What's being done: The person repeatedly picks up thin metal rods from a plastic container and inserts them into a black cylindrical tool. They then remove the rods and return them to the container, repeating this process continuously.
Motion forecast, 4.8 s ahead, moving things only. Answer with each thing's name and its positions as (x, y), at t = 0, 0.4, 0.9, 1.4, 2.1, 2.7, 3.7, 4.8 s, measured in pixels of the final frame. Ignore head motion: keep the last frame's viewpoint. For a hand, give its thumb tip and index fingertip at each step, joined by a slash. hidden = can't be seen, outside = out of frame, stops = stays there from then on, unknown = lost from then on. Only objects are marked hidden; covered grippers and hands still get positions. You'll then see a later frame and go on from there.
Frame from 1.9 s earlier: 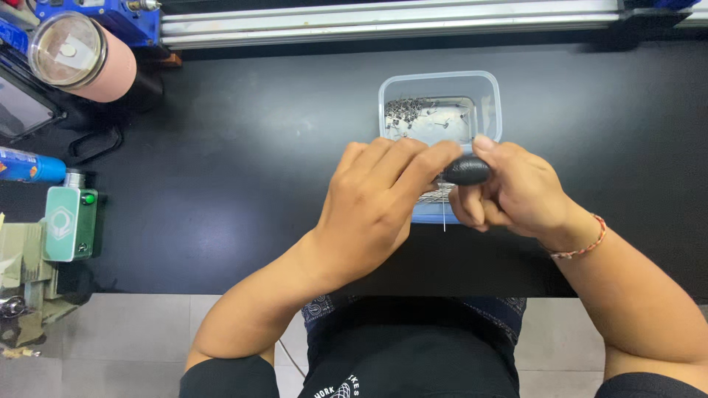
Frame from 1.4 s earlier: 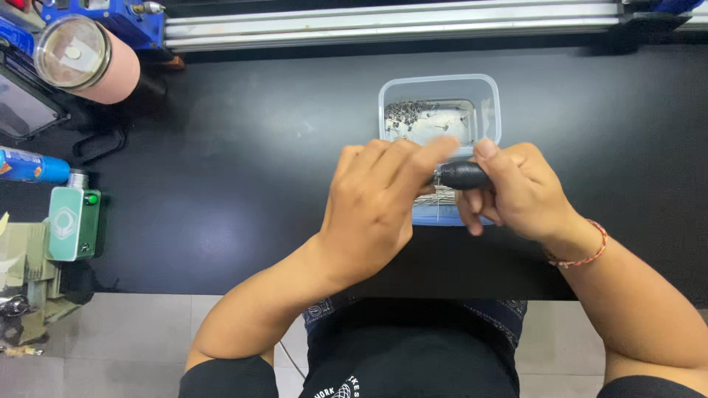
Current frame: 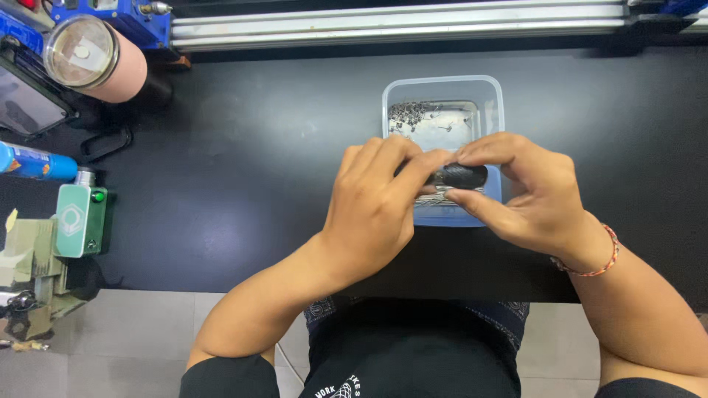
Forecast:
black oval winding tool: (464, 176) (496, 156) hidden hidden hidden (486, 180) (458, 173) (461, 171)
black-handled tool with metal pin: (418, 175) (406, 159) (392, 142) (402, 156) (414, 202) (411, 170) (417, 174) (409, 169)
thin metal rod: hidden hidden hidden hidden (452, 183) (425, 164) (437, 214) (434, 174)
left hand: (424, 170)/(449, 154) (390, 142)/(419, 102) (393, 153)/(409, 116) (406, 167)/(424, 129) (433, 219)/(447, 203) (417, 183)/(428, 161) (421, 181)/(430, 163) (415, 165)/(443, 154)
right hand: (451, 195)/(466, 161) (482, 169)/(506, 154) (450, 193)/(474, 197) (455, 194)/(467, 197) (470, 173)/(460, 189) (477, 191)/(478, 184) (477, 192)/(452, 176) (463, 190)/(473, 156)

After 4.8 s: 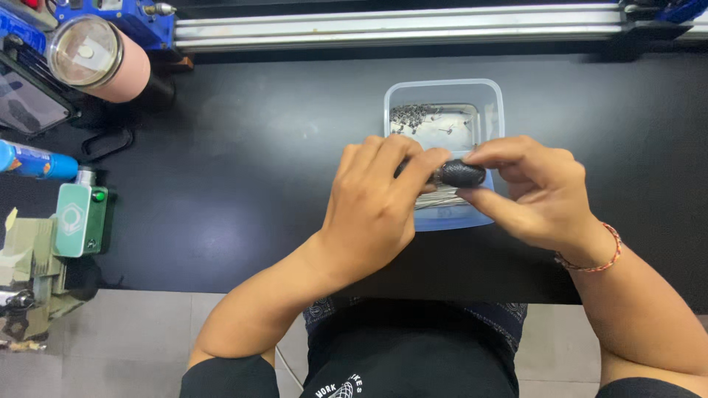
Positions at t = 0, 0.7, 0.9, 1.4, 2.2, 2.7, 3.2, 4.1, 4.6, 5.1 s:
black oval winding tool: (462, 174) (467, 180) (466, 179) (473, 166) hidden hidden hidden (506, 137) (487, 149) (430, 181)
black-handled tool with metal pin: (412, 171) (428, 181) (411, 174) (421, 165) (396, 161) (418, 200) (421, 197) (449, 146) (425, 153) (395, 187)
thin metal rod: (436, 177) (442, 188) (443, 181) (446, 166) hidden hidden hidden hidden hidden hidden
thin metal rod: hidden hidden hidden hidden hidden (450, 194) (454, 183) (453, 115) (436, 128) (407, 184)
left hand: (418, 168)/(445, 157) (420, 173)/(454, 139) (413, 173)/(452, 163) (432, 188)/(452, 109) (405, 177)/(421, 139) (437, 218)/(441, 198) (438, 212)/(444, 194) (442, 140)/(453, 133) (425, 161)/(440, 132) (395, 197)/(411, 168)
right hand: (464, 192)/(474, 160) (486, 165)/(503, 223) (489, 160)/(466, 209) (460, 187)/(473, 151) (459, 196)/(459, 190) (466, 186)/(458, 194) (457, 186)/(448, 191) (510, 154)/(516, 130) (493, 162)/(502, 143) (441, 195)/(434, 171)

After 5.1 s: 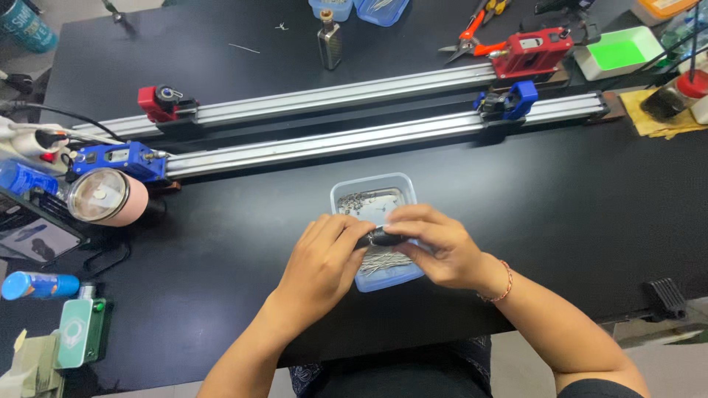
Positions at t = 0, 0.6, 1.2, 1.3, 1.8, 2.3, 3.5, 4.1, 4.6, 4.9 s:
black oval winding tool: (387, 237) (432, 216) (434, 217) (427, 216) (424, 216) (426, 219) hidden hidden (438, 233) (429, 227)
black-handled tool with metal pin: (362, 241) (403, 221) (390, 215) (384, 213) (381, 212) (383, 215) (366, 260) (381, 261) (385, 230) (383, 230)
thin metal rod: (371, 239) (412, 221) (413, 237) hidden hidden hidden hidden hidden hidden hidden
thin metal rod: hidden hidden hidden hidden hidden hidden hidden (403, 260) (390, 215) (385, 208)
left hand: (363, 248)/(373, 226) (401, 219)/(417, 197) (388, 218)/(421, 205) (378, 219)/(411, 205) (375, 219)/(409, 206) (387, 219)/(413, 207) (379, 271)/(387, 250) (398, 276)/(406, 256) (385, 234)/(392, 215) (384, 233)/(386, 222)
right hand: (397, 246)/(389, 229) (443, 188)/(449, 251) (440, 190)/(453, 254) (445, 201)/(430, 200) (439, 215)/(433, 194) (439, 209)/(431, 193) (422, 255)/(410, 257) (420, 244)/(412, 251) (437, 242)/(435, 234) (433, 243)/(433, 225)

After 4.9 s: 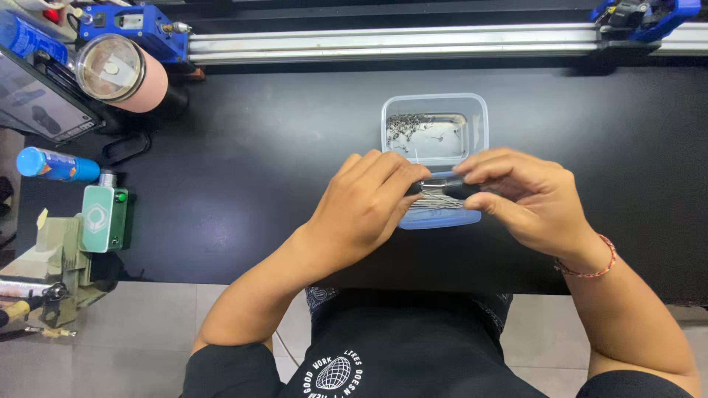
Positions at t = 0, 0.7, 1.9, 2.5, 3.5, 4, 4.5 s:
black-handled tool with metal pin: (414, 187) (433, 191) (414, 184) (412, 184) (379, 181) (398, 221) (414, 221)
thin metal rod: (418, 161) (444, 215) hidden hidden hidden hidden hidden
left hand: (415, 191)/(419, 178) (439, 188)/(454, 168) (411, 188)/(446, 177) (419, 184)/(444, 175) (394, 194)/(402, 149) (416, 235)/(426, 210) (428, 239)/(439, 221)
right hand: (468, 204)/(470, 184) (478, 160)/(478, 232) (484, 176)/(464, 172) (447, 212)/(462, 177) (440, 195)/(448, 194) (449, 215)/(443, 216) (453, 205)/(444, 211)

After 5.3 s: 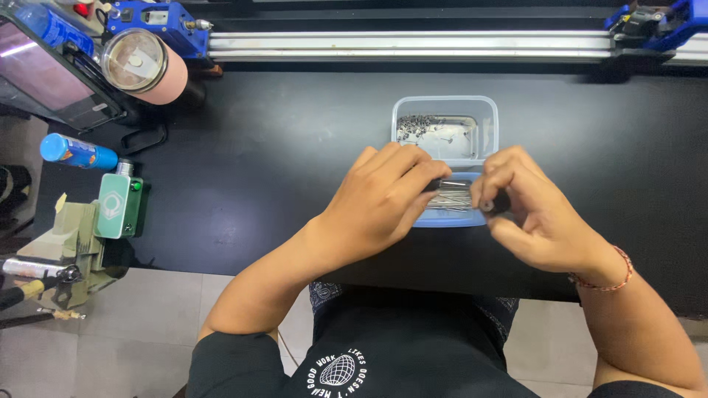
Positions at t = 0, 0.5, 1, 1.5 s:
black oval winding tool: (497, 202) (482, 185) (476, 194) (472, 189)
thin metal rod: (443, 191) (441, 175) (458, 228) hidden
left hand: (426, 192)/(440, 175) (428, 188)/(443, 172) (445, 205)/(455, 177) (418, 184)/(453, 177)
right hand: (497, 215)/(491, 209) (489, 201)/(490, 181) (493, 212)/(476, 196) (487, 214)/(491, 157)

